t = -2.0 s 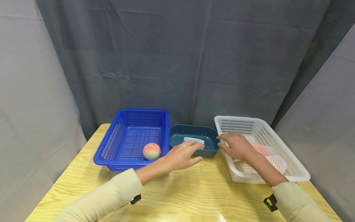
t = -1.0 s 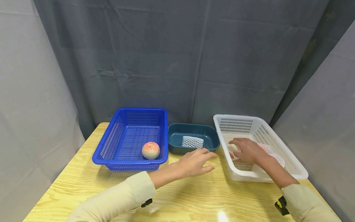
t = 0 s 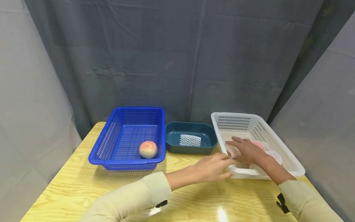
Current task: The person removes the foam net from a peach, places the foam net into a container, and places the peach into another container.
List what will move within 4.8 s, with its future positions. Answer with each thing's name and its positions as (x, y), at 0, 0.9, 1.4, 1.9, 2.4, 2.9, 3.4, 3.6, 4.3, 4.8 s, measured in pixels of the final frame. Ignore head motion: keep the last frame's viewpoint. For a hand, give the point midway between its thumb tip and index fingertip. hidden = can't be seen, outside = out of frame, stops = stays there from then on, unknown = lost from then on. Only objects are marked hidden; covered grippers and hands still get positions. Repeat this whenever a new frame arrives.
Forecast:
pale yellow-pink peach: (232, 150) (232, 150) (232, 150) (232, 149) (232, 148) (231, 146) (232, 142) (233, 139) (232, 135) (232, 133)
white foam net: (232, 150) (232, 150) (232, 150) (232, 149) (232, 148) (231, 146) (232, 142) (233, 139) (233, 135) (232, 133)
right hand: (233, 149) (235, 149) (234, 149) (233, 149) (232, 148) (232, 146) (234, 141) (235, 138) (236, 134) (235, 133)

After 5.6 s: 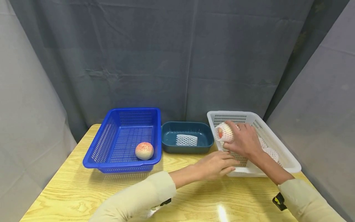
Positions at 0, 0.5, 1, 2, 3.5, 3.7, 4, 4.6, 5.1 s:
pale yellow-pink peach: (226, 133) (222, 133) (216, 135) (204, 140) (195, 158) (194, 160) (193, 162) (190, 165) (191, 165)
white foam net: (226, 133) (223, 133) (217, 135) (204, 140) (195, 158) (194, 160) (193, 162) (190, 165) (191, 165)
left hand: (240, 165) (231, 161) (220, 156) (202, 148) (195, 157) (194, 159) (194, 161) (191, 163) (191, 164)
right hand: (229, 131) (225, 132) (219, 134) (209, 139) (199, 156) (198, 158) (197, 160) (195, 164) (195, 162)

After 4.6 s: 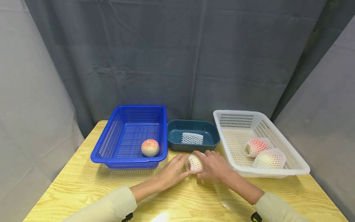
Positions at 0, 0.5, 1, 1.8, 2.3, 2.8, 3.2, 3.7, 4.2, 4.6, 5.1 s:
pale yellow-pink peach: (195, 163) (196, 163) (197, 165) (200, 167) (200, 167) (198, 168) (196, 167) (197, 161) (198, 156) stops
white foam net: (195, 163) (196, 163) (197, 165) (200, 167) (200, 167) (198, 168) (196, 167) (197, 161) (198, 156) stops
left hand: (196, 161) (196, 163) (191, 163) (182, 165) (179, 167) (183, 167) (189, 167) (193, 161) (193, 157) (196, 155) (197, 153)
right hand: (200, 162) (200, 161) (203, 163) (208, 164) (207, 165) (201, 165) (202, 165) (202, 159) (203, 155) (203, 151) (202, 152)

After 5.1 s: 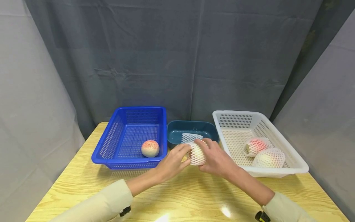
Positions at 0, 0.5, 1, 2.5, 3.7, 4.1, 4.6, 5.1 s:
pale yellow-pink peach: (197, 154) (196, 155) (194, 156) (175, 143) (155, 141) (152, 141) (148, 141) (145, 140)
white foam net: (197, 154) (196, 155) (196, 156) (197, 135) (199, 124) (195, 124) (193, 129) (191, 133)
left hand: (197, 153) (197, 154) (196, 156) (180, 144) (161, 142) (157, 142) (154, 141) (151, 140)
right hand: (202, 152) (200, 152) (199, 153) (210, 135) (211, 126) (209, 125) (206, 130) (205, 140)

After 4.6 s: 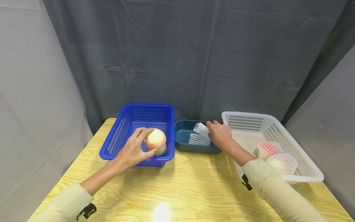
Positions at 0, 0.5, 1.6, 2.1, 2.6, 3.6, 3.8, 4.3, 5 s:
pale yellow-pink peach: (155, 139) (152, 139) (145, 137) (143, 138) (142, 138) stops
left hand: (161, 140) (158, 139) (152, 138) (149, 138) (148, 138) stops
right hand: (215, 131) (212, 141) (204, 139) (202, 132) (188, 135) (174, 143) (173, 144) (171, 146) (171, 148)

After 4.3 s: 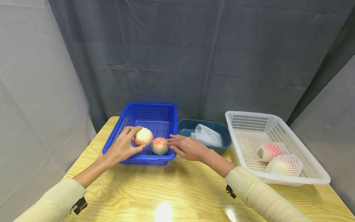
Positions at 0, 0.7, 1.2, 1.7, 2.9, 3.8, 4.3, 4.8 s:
pale yellow-pink peach: (143, 138) (142, 137) (142, 139) (142, 141) (142, 145) (142, 147) stops
left hand: (149, 136) (149, 136) (149, 137) (149, 139) (150, 143) stops

